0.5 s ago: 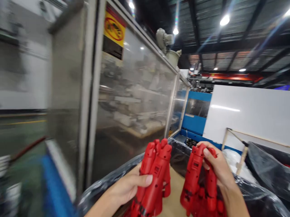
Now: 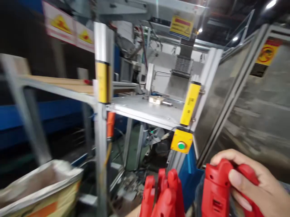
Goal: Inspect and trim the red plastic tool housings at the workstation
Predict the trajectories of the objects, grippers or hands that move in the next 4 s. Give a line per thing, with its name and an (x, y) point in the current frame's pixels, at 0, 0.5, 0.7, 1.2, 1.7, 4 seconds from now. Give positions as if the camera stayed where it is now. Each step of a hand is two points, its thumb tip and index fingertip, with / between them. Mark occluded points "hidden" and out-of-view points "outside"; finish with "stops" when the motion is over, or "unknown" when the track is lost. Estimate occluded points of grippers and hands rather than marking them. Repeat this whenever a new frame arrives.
bunch of red plastic housings: (223, 193) outside hidden hidden hidden hidden
right hand: (230, 177)/(216, 170) outside unknown

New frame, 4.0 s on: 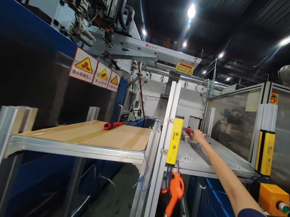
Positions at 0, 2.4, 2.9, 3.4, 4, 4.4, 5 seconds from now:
red housing with black grip: (113, 125) hidden (85, 131) hidden hidden hidden hidden
right hand: (191, 135)/(194, 134) (98, 134)/(103, 129) (86, 137)/(84, 133) unknown

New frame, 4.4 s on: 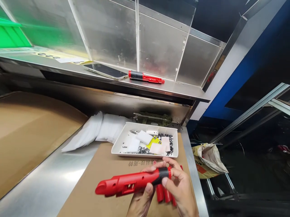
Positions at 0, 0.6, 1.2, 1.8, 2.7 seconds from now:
red housing with black grip: (135, 182) (130, 181) (141, 164) (148, 162) (149, 162)
left hand: (148, 182)/(149, 169) (148, 179)/(145, 170) (140, 165)/(144, 154) (144, 160)/(150, 155) (148, 160)/(155, 154)
right hand: (162, 179)/(157, 176) (160, 178)/(156, 172) (154, 177)/(151, 164) (155, 178)/(151, 178) (156, 179)/(159, 176)

